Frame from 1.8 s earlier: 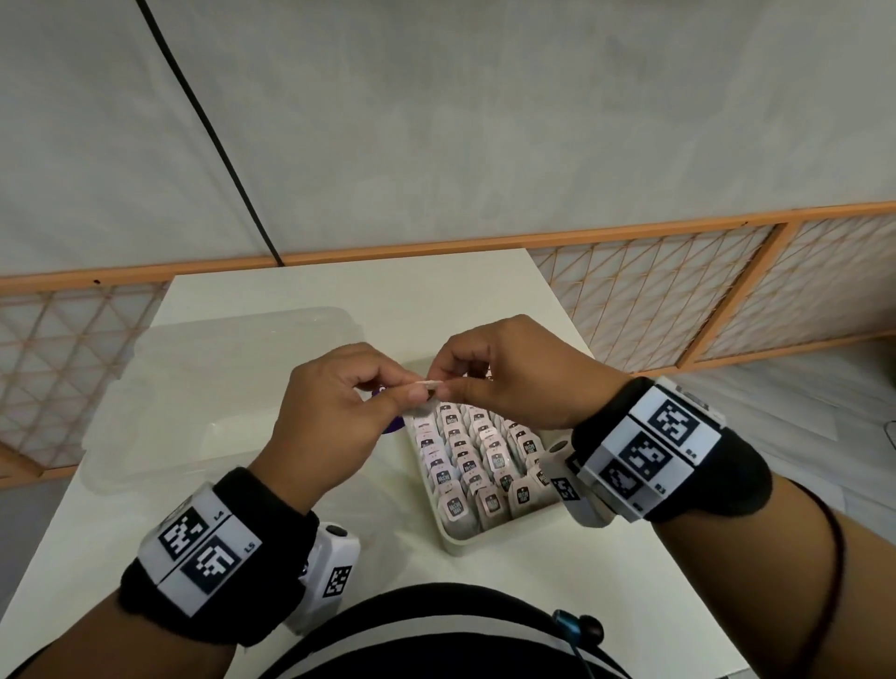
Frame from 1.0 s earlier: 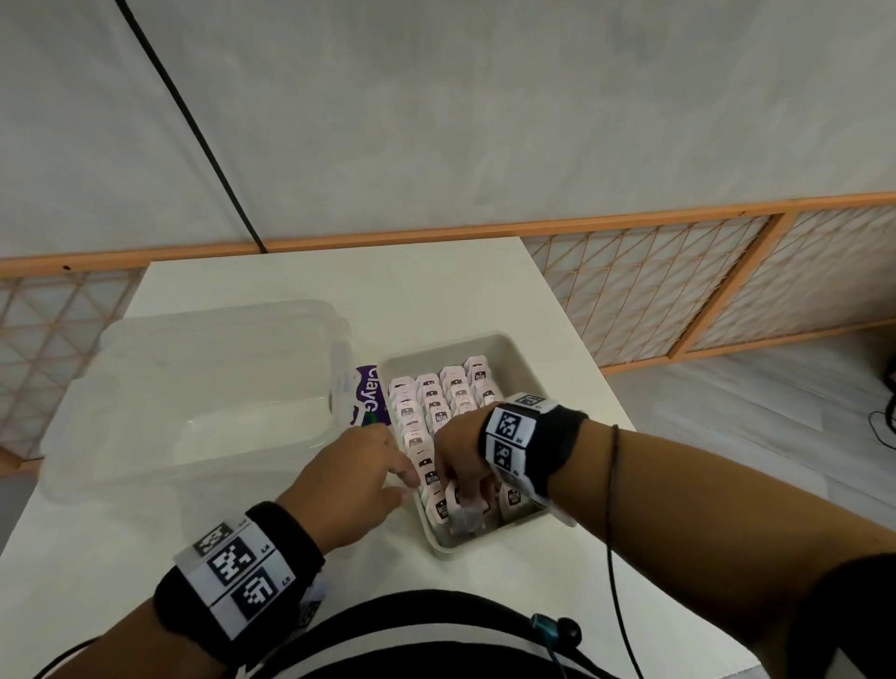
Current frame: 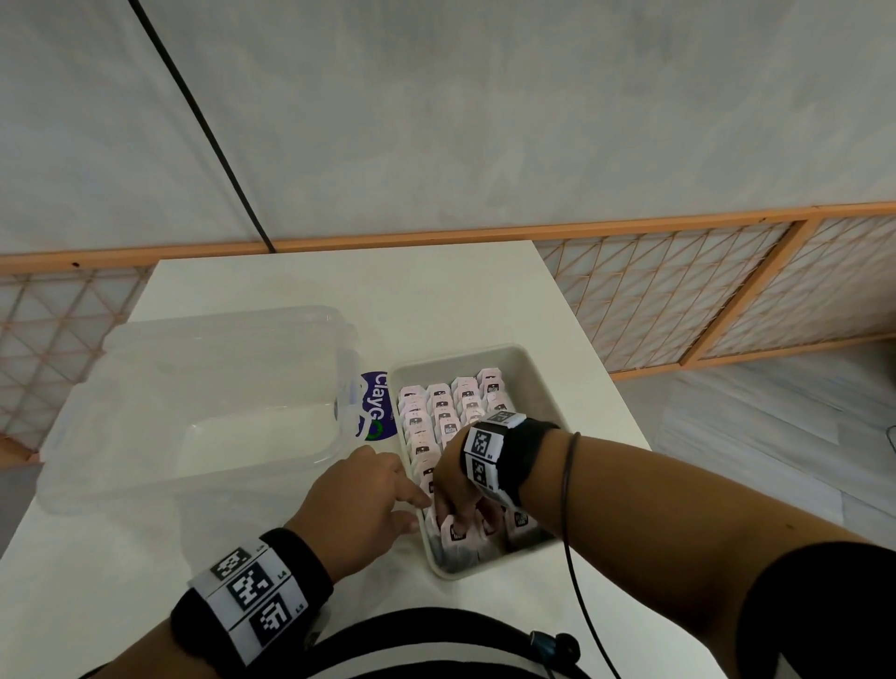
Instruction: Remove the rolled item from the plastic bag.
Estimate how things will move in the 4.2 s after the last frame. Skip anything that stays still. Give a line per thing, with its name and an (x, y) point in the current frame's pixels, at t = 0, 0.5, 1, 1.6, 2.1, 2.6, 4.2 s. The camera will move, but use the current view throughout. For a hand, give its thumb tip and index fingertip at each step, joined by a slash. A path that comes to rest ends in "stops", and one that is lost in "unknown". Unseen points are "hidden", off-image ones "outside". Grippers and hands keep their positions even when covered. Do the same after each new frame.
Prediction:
translucent plastic bag: (252, 524) (252, 524) (252, 524) (252, 524) (215, 605) (190, 649) (251, 623)
left hand: (430, 509)/(442, 486) (431, 512)/(443, 488) (427, 514)/(440, 489) (199, 540)/(202, 517) (166, 561)/(180, 555) (143, 616)/(226, 528) (191, 592)/(267, 500)
right hand: (454, 519)/(446, 501) (462, 510)/(452, 512) (439, 467)/(433, 471) (307, 508)/(282, 511) (277, 577)/(245, 568) (262, 613)/(241, 537) (290, 551)/(296, 533)

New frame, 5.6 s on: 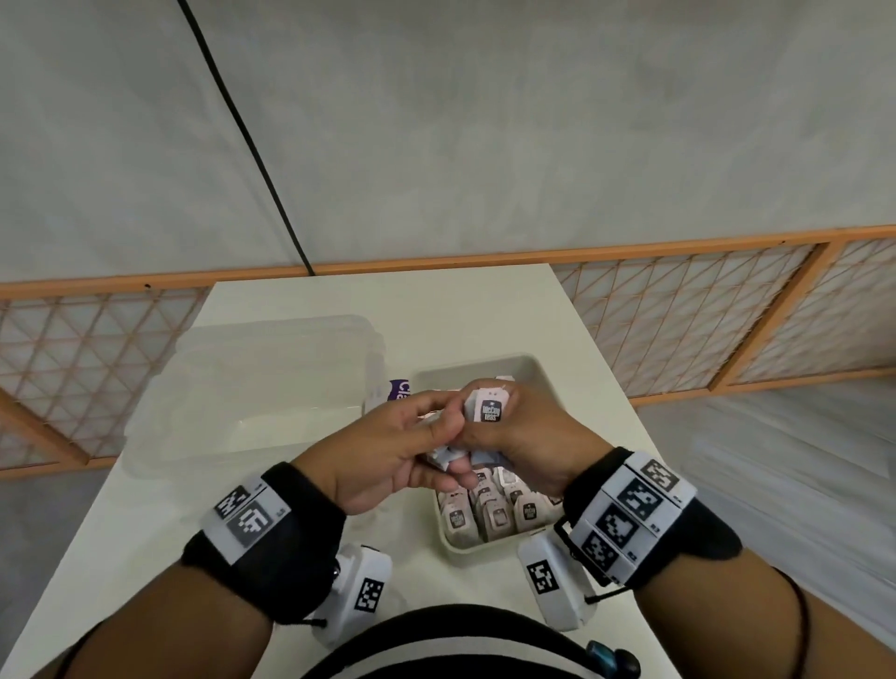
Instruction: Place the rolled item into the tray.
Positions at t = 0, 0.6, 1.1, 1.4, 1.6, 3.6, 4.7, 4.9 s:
rolled white tea bag with tag: (486, 413) (498, 409) (499, 400) (489, 382) (491, 394) (556, 490) (548, 487) (548, 487)
left hand: (464, 413)/(485, 405) (464, 412)/(466, 396) (450, 401)/(449, 383) (471, 397)/(468, 390) (480, 405)/(472, 406) (452, 454)/(457, 448) (447, 405)/(460, 401) (453, 401)/(455, 379)
right hand: (442, 439)/(444, 427) (480, 393)/(477, 386) (495, 390)/(490, 364) (484, 374)/(479, 354) (480, 388)/(475, 376) (536, 460)/(524, 436) (478, 412)/(469, 391) (475, 395)/(468, 391)

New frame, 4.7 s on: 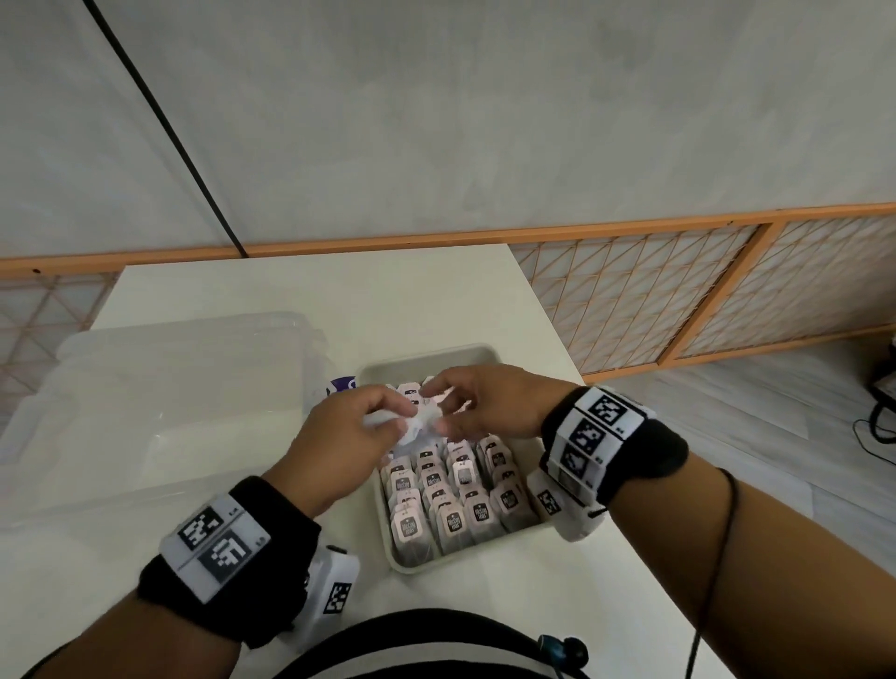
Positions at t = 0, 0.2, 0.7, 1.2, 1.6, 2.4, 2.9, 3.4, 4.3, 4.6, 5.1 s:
rolled white tea bag with tag: hidden (436, 409) (426, 399) (428, 367) (420, 466) (437, 506) (446, 528) (454, 531) stops
rolled white tea bag with tag: hidden hidden hidden hidden hidden hidden hidden (390, 398) (414, 399) (462, 496) (452, 515)
left hand: (397, 419)/(412, 414) (405, 415)/(406, 390) (388, 404)/(393, 385) (357, 399)/(380, 386) (360, 394)/(380, 392) (361, 400)/(380, 396) (363, 403)/(379, 396) (387, 427)/(381, 366) (393, 415)/(407, 412) (368, 400)/(376, 411) (361, 408)/(371, 408)
right hand: (433, 426)/(423, 399) (430, 407)/(421, 402) (440, 421)/(409, 383) (443, 362)/(441, 369) (421, 456)/(431, 456) unknown

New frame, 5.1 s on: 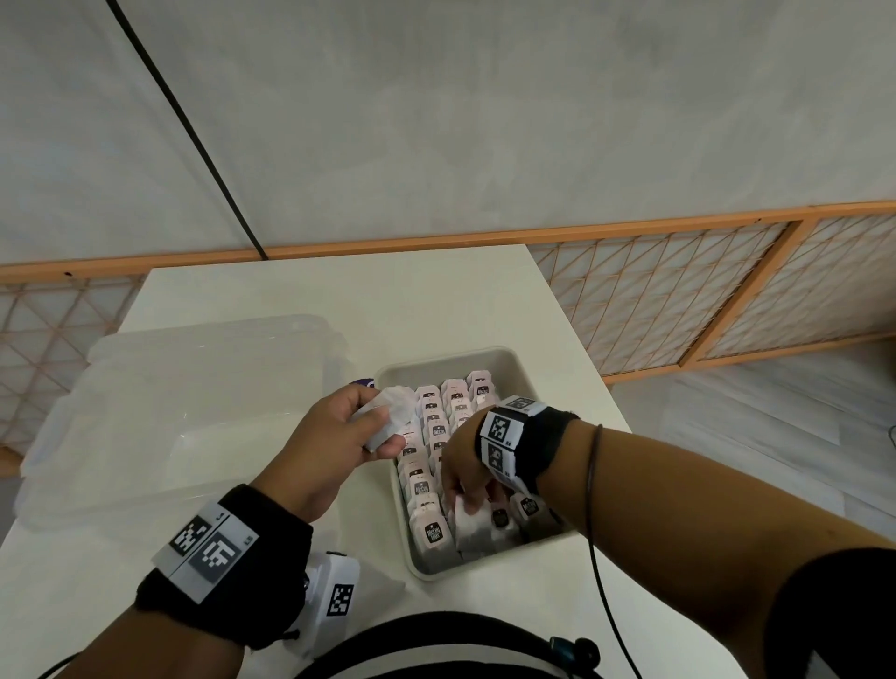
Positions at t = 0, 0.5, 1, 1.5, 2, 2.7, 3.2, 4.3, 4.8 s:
rolled white tea bag with tag: (473, 524) (447, 428) (433, 414) (479, 526) (475, 528) (481, 537) stops
rolled white tea bag with tag: (391, 416) (404, 422) (407, 449) (409, 438) (404, 429) (428, 417) (427, 433) (510, 522) (515, 526)
left hand: (381, 412)/(391, 412) (394, 400)/(418, 407) (416, 421)/(429, 427) (399, 435)/(413, 429) (394, 441)/(414, 430) (427, 433)/(414, 381) (463, 458)/(439, 421) (414, 443)/(417, 424) (456, 486)/(480, 494)
right hand: (465, 502)/(449, 495) (451, 409)/(439, 411) (439, 395)/(435, 380) (481, 506)/(466, 499) (475, 508)/(460, 503) (435, 408)/(436, 406) (434, 431)/(427, 407) (500, 507)/(482, 489) (536, 422)/(530, 418)

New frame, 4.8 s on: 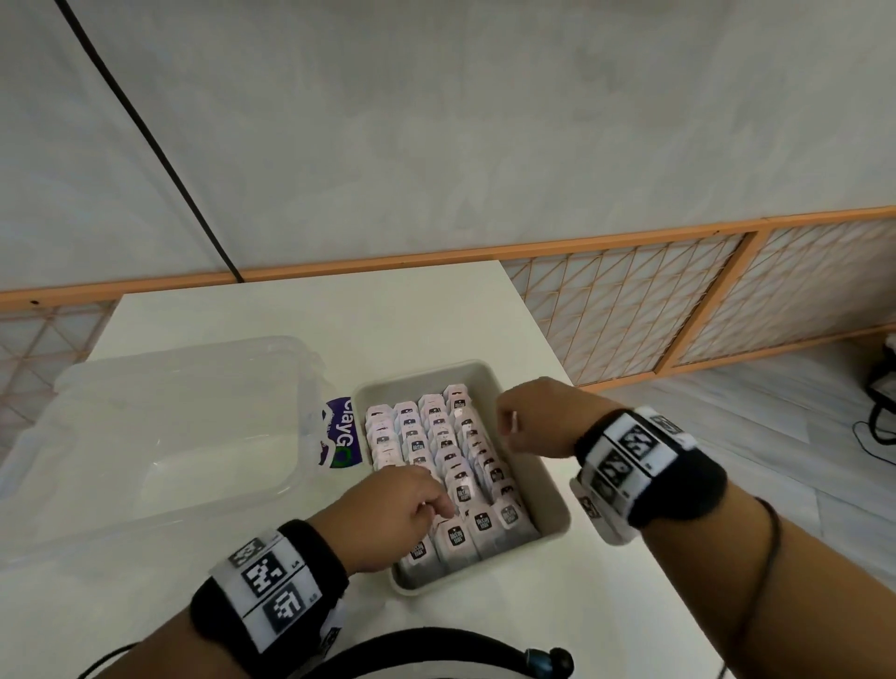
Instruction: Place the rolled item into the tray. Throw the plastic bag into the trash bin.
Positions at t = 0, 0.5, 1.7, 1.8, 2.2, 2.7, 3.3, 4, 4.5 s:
grey rectangular tray: (451, 470) (451, 470) (451, 470) (451, 470) (430, 474) (441, 465) (461, 471) stops
translucent plastic bag: hidden hidden hidden hidden hidden (237, 631) (237, 631) (237, 631) outside
left hand: (432, 499)/(456, 506) (463, 519)/(496, 493) (467, 420)/(497, 410) (419, 417)/(434, 410) (341, 520)/(345, 511) (354, 519)/(355, 477) (300, 589)/(304, 576) outside/(72, 658) (97, 668)/outside
right hand: (508, 432)/(503, 429) (556, 464)/(547, 452) (541, 501)/(527, 470) (538, 494)/(526, 462) (531, 494)/(518, 498) (542, 488)/(528, 488) (569, 491)/(549, 496) (346, 581)/(331, 562) (273, 581)/(252, 515)

